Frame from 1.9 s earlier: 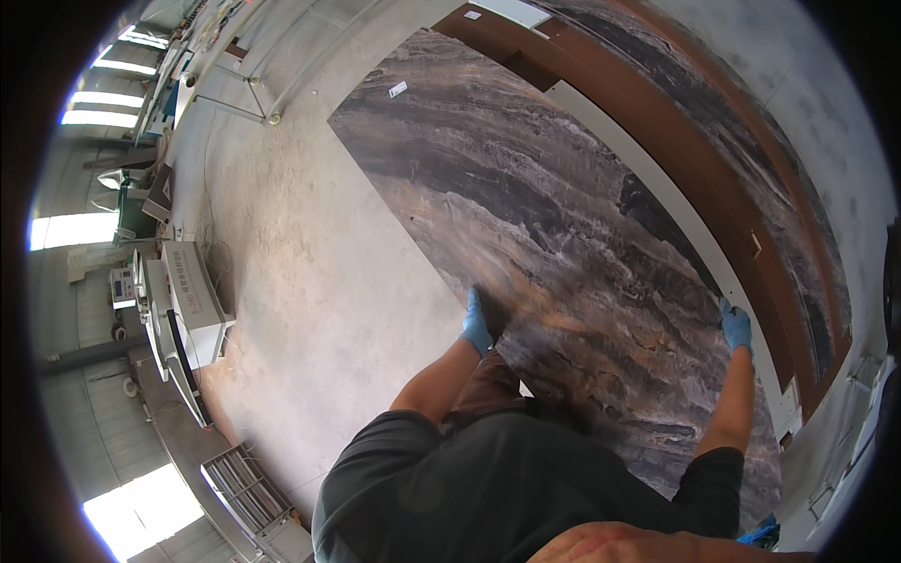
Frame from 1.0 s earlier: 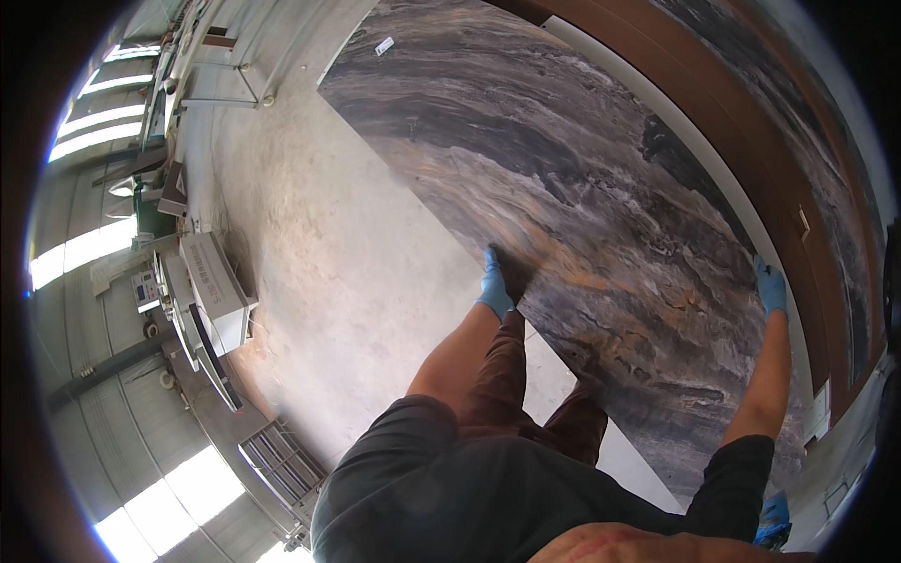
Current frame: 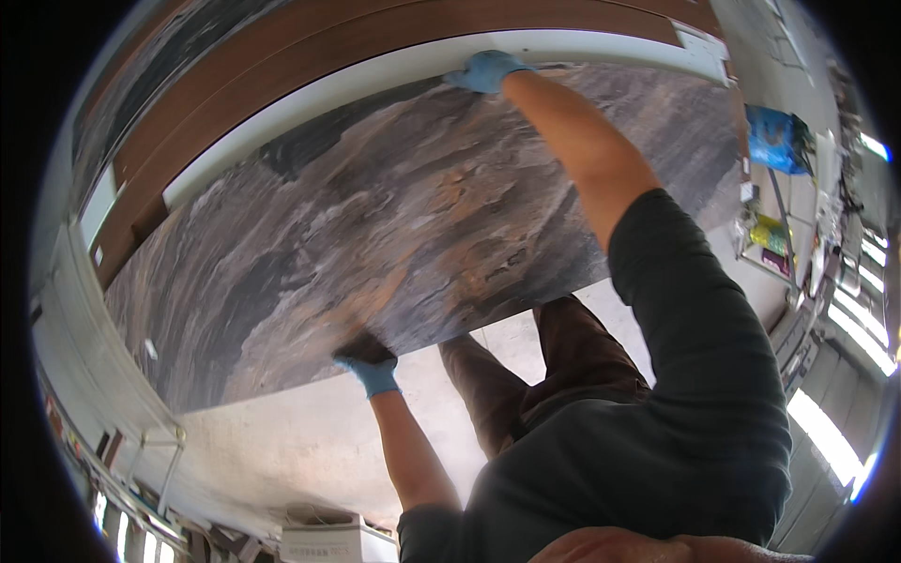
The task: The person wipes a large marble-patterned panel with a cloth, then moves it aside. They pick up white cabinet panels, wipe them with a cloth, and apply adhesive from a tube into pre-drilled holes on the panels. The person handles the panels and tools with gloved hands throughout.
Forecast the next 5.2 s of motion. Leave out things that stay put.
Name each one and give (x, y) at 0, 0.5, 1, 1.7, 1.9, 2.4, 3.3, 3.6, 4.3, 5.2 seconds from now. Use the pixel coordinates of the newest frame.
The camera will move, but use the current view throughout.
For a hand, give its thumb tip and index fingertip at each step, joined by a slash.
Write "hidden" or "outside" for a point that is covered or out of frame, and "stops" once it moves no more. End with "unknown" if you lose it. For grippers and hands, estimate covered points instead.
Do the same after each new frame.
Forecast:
large marble-patterned panel: (429, 211) (400, 250) (402, 263) (412, 251) (412, 251) (412, 251) (412, 251) (412, 251) (475, 172) (454, 215)
left hand: (330, 349)/(356, 316) (347, 380)/(360, 372) (386, 407)/(381, 410) outside/(364, 554) outside outside outside (448, 521)/(434, 494) (639, 306)/(613, 286) (628, 291)/(599, 270)
right hand: (447, 78)/(475, 73) (449, 86)/(471, 83) (473, 64)/(491, 50) (413, 497)/(419, 485) (388, 541)/(378, 528) outside outside (516, 552)/(513, 537) (717, 247)/(707, 245) (727, 237)/(719, 246)

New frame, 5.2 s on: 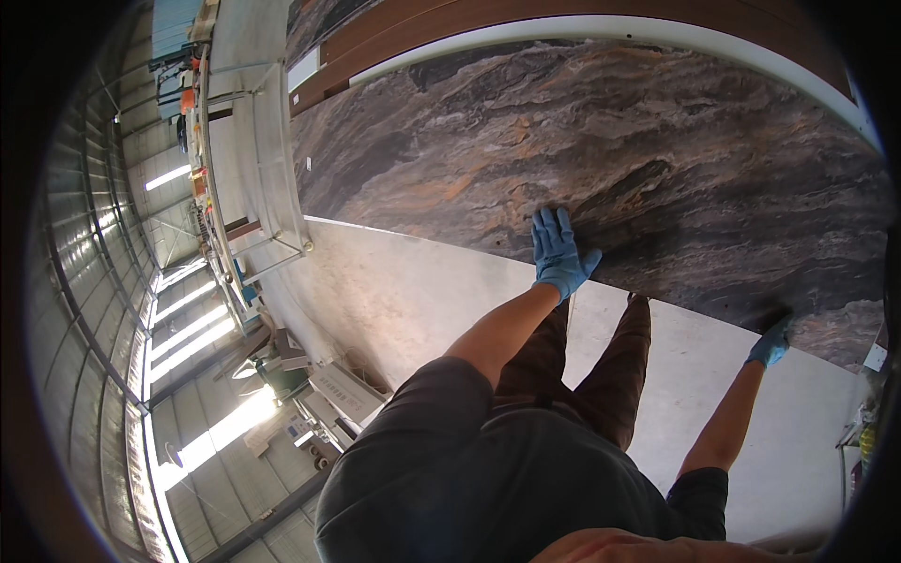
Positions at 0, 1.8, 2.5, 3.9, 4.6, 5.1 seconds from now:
large marble-patterned panel: (542, 155) (494, 188) (478, 177) (725, 185) (628, 161) (418, 224)
left hand: (596, 253)/(560, 208) (440, 243)/(447, 249) (427, 239)/(435, 239) (718, 289)/(739, 244) (608, 273)/(588, 233) (397, 345)/(399, 348)
right hand: (790, 312)/(784, 325) (424, 117)/(435, 88) (425, 118)/(430, 87) (803, 317)/(797, 320) (756, 340)/(765, 350) (478, 316)/(491, 302)

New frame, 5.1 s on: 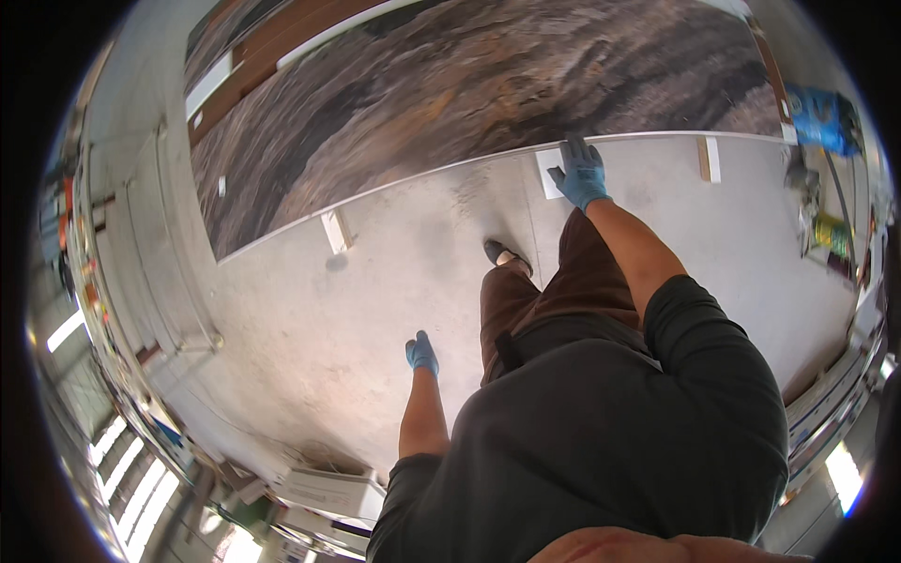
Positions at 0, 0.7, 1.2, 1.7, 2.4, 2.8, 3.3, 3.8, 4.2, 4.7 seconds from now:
large marble-patterned panel: (458, 87) (399, 107) (371, 143) (364, 156) (288, 174) (274, 180) (271, 190) (261, 194) (225, 229) (223, 234)
left hand: (421, 327)/(420, 336) (387, 249)/(390, 250) (324, 232)/(337, 237) (311, 224)/(325, 224) (260, 250)/(274, 256) (243, 246)/(253, 247) (238, 248)/(247, 249) (241, 254)/(250, 256) (217, 280)/(227, 282) (214, 276)/(218, 273)
right hand: (555, 166)/(566, 140) (421, 183)/(407, 152) (416, 200)/(402, 171) (412, 199)/(396, 175) (298, 166)/(292, 147) (274, 115)/(274, 94) (272, 112)/(284, 92) (251, 138)/(253, 119) (208, 208)/(202, 196) (199, 193)/(196, 179)

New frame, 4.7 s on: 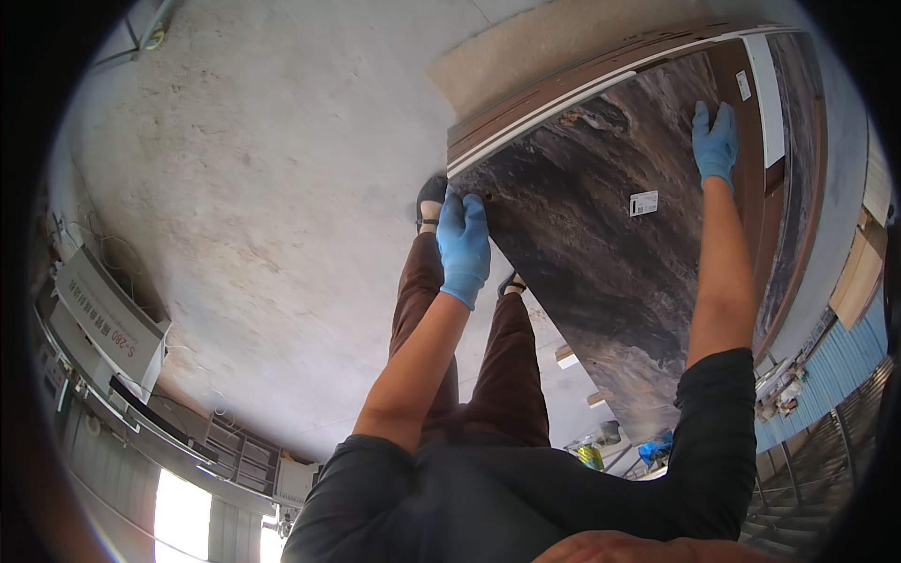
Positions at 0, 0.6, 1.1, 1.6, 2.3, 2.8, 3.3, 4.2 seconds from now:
large marble-patterned panel: (626, 267) (622, 230) (623, 231) (621, 230) (624, 226) (626, 224) (654, 227) (704, 328)
left hand: (472, 197)/(470, 184) (475, 183)/(479, 178) (476, 180)/(477, 174) (474, 181)/(473, 176) (476, 178)/(472, 169) (480, 170)/(472, 166) (515, 130)/(505, 112) (606, 196)/(590, 164)
right hand: (699, 105)/(724, 101) (694, 78)/(718, 82) (699, 80)/(721, 85) (696, 79)/(718, 84) (698, 78)/(719, 83) (702, 79)/(722, 86) (715, 73)/(735, 81) (624, 387)/(644, 383)

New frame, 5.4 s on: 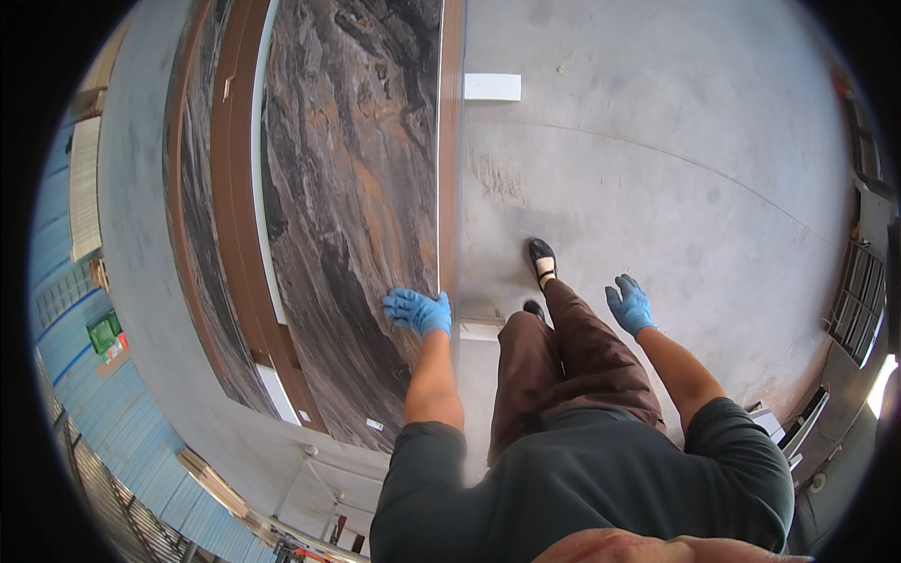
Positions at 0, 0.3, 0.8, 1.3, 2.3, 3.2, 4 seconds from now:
large marble-patterned panel: (359, 162) (359, 162) (359, 162) (359, 162) (359, 162) outside outside
left hand: (441, 294)/(389, 291) (436, 293)/(383, 288) (438, 96)/(390, 70) (434, 70)/(391, 54) outside outside outside
right hand: (608, 291)/(616, 282) (602, 279)/(611, 271) (594, 165)/(602, 158) (674, 71)/(681, 88) outside outside outside

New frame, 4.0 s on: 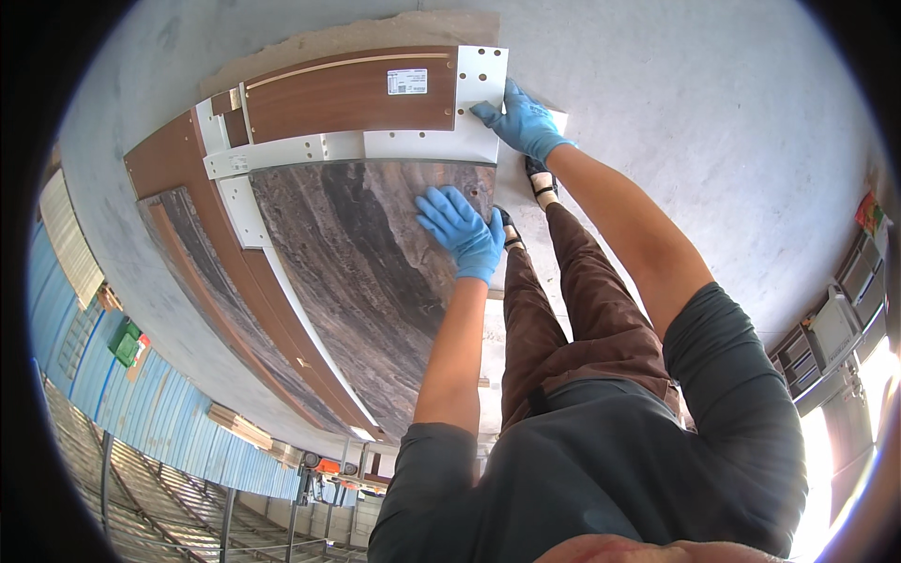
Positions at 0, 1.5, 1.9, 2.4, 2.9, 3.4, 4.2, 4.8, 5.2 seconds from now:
large marble-patterned panel: (391, 289) (407, 385) stops
left hand: (497, 210)/(447, 187) (510, 230)/(458, 201) (510, 250)/(458, 237) (617, 209)/(564, 207) (585, 175)/(569, 196) (421, 8)/(421, 38) outside/(446, 26) (295, 60)/(323, 81) (327, 72)/(359, 86)
right hand: (468, 107)/(498, 87) (640, 234)/(656, 217) (698, 180)/(701, 175) (766, 60)/(774, 79) outside outside unknown

